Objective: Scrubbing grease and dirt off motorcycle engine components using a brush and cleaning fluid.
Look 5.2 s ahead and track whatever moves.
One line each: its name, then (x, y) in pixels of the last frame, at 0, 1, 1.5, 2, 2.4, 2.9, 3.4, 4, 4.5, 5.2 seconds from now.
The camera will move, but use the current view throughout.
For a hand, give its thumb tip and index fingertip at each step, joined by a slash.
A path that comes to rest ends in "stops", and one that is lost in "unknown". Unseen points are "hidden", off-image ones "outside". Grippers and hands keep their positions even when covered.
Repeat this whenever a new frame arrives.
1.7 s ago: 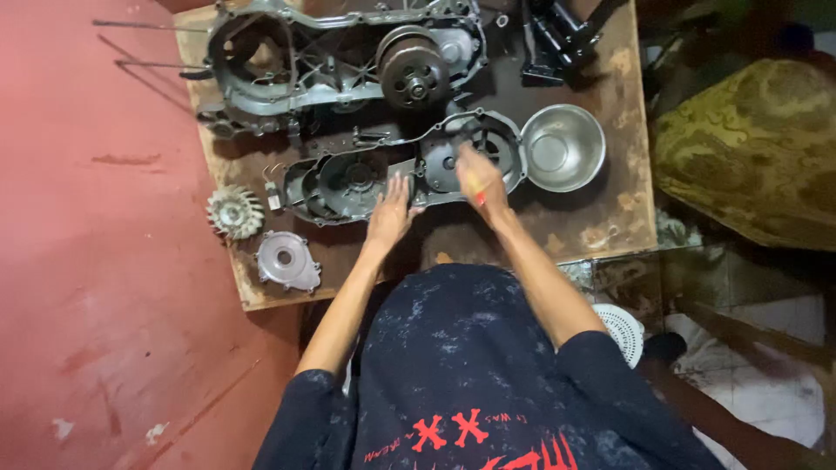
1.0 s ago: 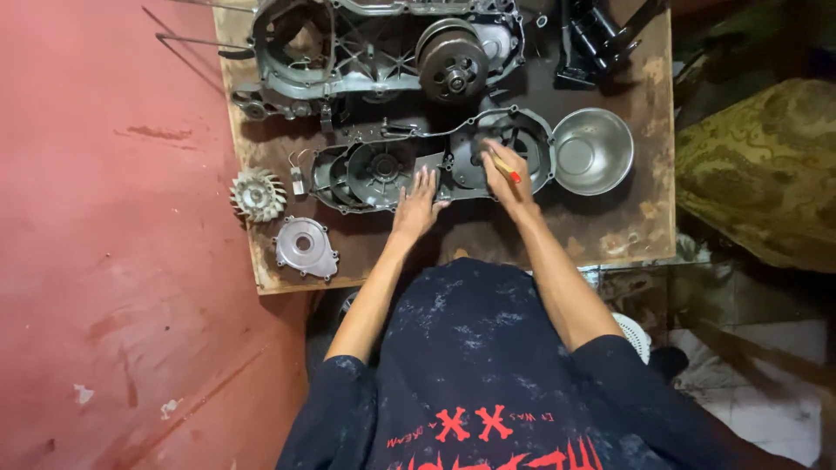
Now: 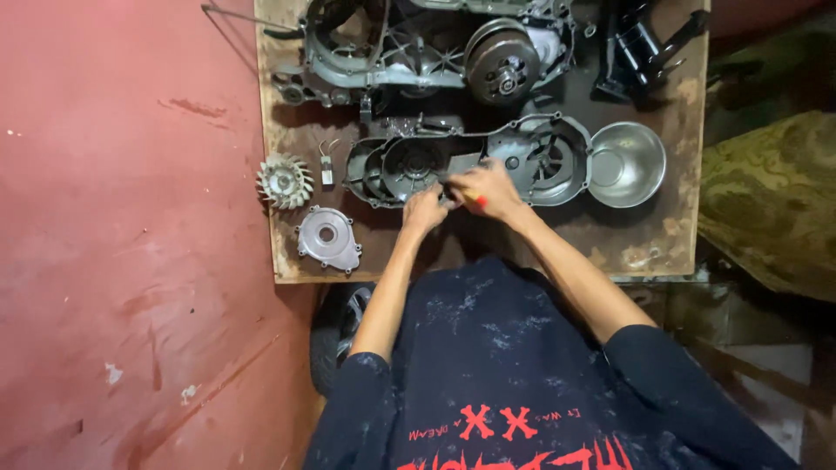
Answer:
yellow-handled brush with red tip: (464, 191) (463, 207) (480, 203) (527, 188) (535, 168) (510, 185) (481, 193) (553, 170) (522, 173) (523, 169)
right hand: (460, 189)/(457, 176) (470, 198)/(456, 181) (480, 201)/(467, 185) (528, 185)/(514, 181) (512, 175)/(511, 169) (495, 197)/(493, 184) (484, 198)/(475, 183) (524, 170)/(524, 162) (514, 171)/(509, 161) (512, 160)/(509, 151)

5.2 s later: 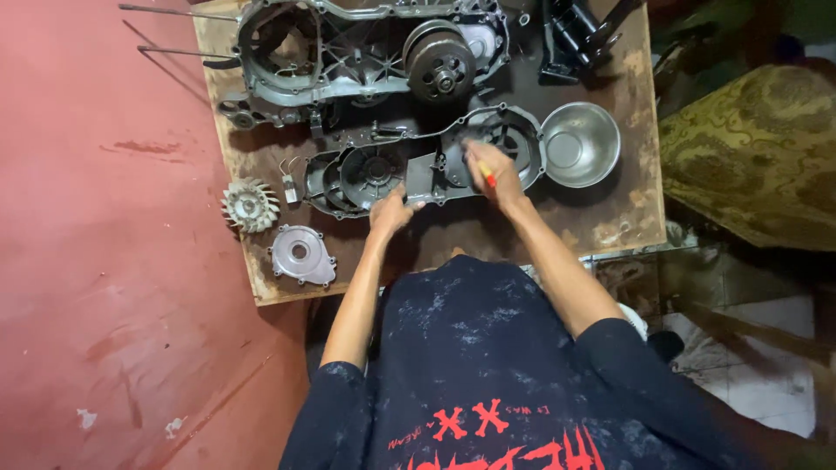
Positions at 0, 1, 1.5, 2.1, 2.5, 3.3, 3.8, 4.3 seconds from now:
yellow-handled brush with red tip: (481, 164) (483, 169) (394, 172) (375, 189) (458, 188) (481, 180) (497, 158) (500, 154)
left hand: (423, 205)/(407, 179) (414, 205)/(401, 190) (374, 207)/(337, 162) (371, 205)/(338, 160) (370, 206)/(340, 163) (366, 209)/(333, 163) (363, 208)/(331, 160) (425, 202)/(412, 142)
right hand: (468, 158)/(465, 149) (462, 171)/(461, 163) (396, 172)/(393, 163) (367, 188)/(368, 183) (447, 191)/(448, 184) (479, 168)/(479, 162) (485, 152)/(482, 155) (484, 143)/(484, 159)

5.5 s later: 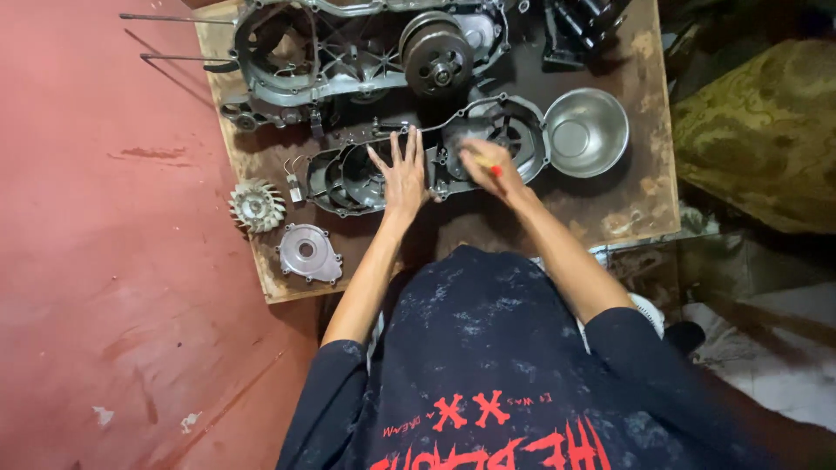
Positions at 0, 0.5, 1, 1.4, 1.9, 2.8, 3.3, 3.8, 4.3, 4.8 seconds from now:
yellow-handled brush with red tip: (479, 159) (506, 151) (527, 147) (510, 170) (502, 177) (527, 147) (533, 155) (511, 147) (488, 161) (507, 149)
left hand: (436, 200)/(415, 131) (436, 205)/(414, 134) (436, 202)/(415, 134) (434, 202)/(414, 134) (436, 200)/(415, 132) (439, 202)/(416, 133) (437, 204)/(418, 134) (435, 204)/(416, 136) (415, 177)/(415, 133) (437, 206)/(414, 136)
right hand: (466, 146)/(464, 136) (488, 147)/(487, 139) (504, 144)/(505, 138) (502, 155)/(505, 152) (504, 163)/(499, 162) (512, 154)/(506, 150) (519, 152)/(513, 157) (495, 141)/(490, 140) (475, 155)/(468, 149) (500, 138)/(495, 138)

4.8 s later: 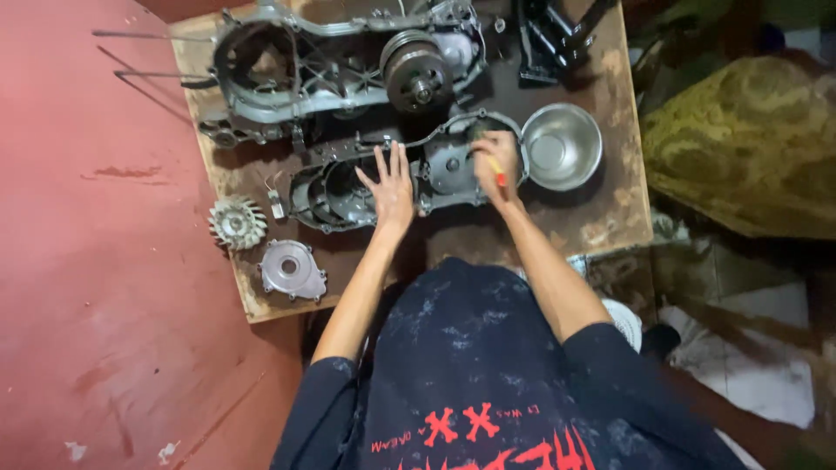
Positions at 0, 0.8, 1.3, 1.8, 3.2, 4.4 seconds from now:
yellow-handled brush with red tip: (490, 159) (480, 149) (466, 154) (448, 162) (465, 169) (580, 176)
left hand: (423, 216)/(399, 147) (413, 202)/(399, 145) (420, 208)/(403, 143) (420, 209)/(400, 141) (412, 203)/(398, 142) (404, 202)/(394, 149)
right hand: (482, 149)/(477, 149) (461, 147)/(455, 146) (442, 159)/(436, 155) (439, 163)/(430, 154) (447, 164)/(450, 161) (571, 145)/(574, 146)

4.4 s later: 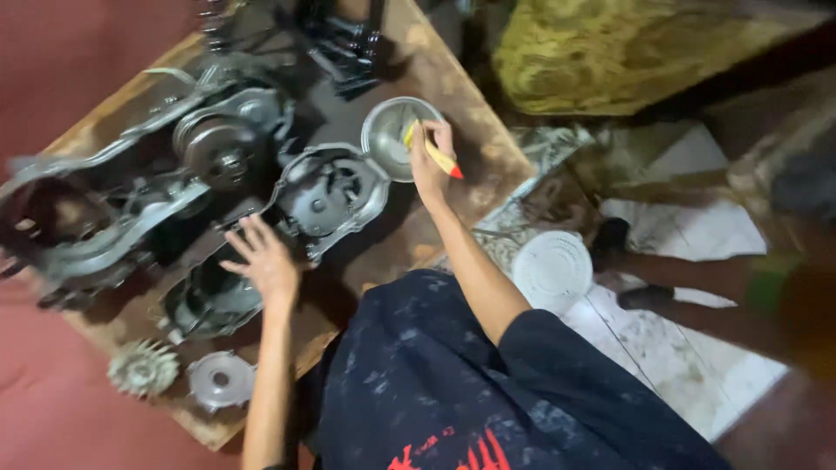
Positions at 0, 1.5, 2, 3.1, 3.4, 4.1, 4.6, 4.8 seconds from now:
yellow-handled brush with red tip: (434, 150) (333, 221) (341, 196) (260, 257) (245, 241) (264, 276) (260, 263) (264, 259)
left hand: (296, 252)/(254, 210) (307, 265)/(239, 218) (277, 292)/(197, 252) (274, 287)/(191, 273) stops
right hand: (409, 128)/(414, 126) (316, 210)/(312, 199) (319, 194)/(318, 184) (266, 270)/(253, 266) (248, 266)/(251, 265) (257, 282)/(252, 277) (241, 275)/(242, 272) (259, 273)/(254, 263)

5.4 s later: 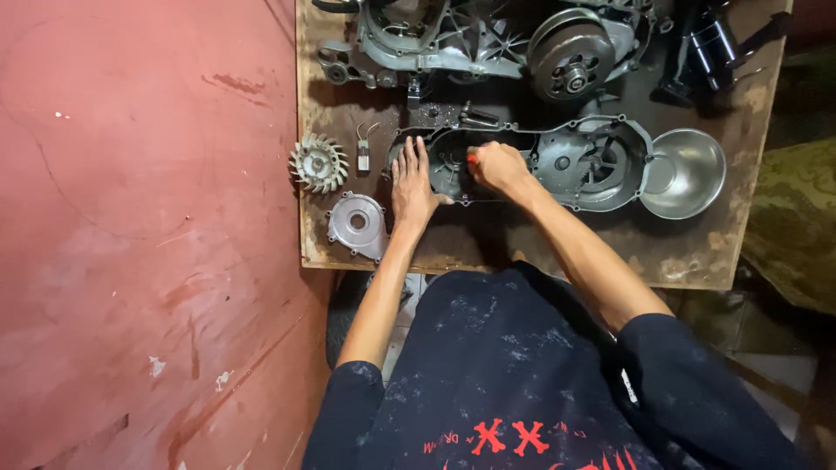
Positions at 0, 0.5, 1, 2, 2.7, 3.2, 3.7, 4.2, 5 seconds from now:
yellow-handled brush with red tip: (470, 159) (471, 170) (524, 177) (595, 185) (567, 202) (562, 201) (580, 191) (640, 200) (695, 195)
left hand: (450, 201)/(416, 137) (450, 197)/(417, 133) (447, 197)/(414, 132) (449, 198)/(443, 133) (487, 199)/(495, 120) (493, 200)/(494, 121) (505, 201)/(495, 122) (501, 200)/(491, 123) (500, 202)/(482, 122)
right hand: (475, 175)/(477, 173) (477, 177)/(477, 169) (507, 181)/(505, 178) (575, 185)/(575, 173) (556, 196)/(556, 185) (564, 184)/(566, 172) (579, 176)/(580, 161) (628, 176)/(630, 166) (696, 166)/(692, 160)

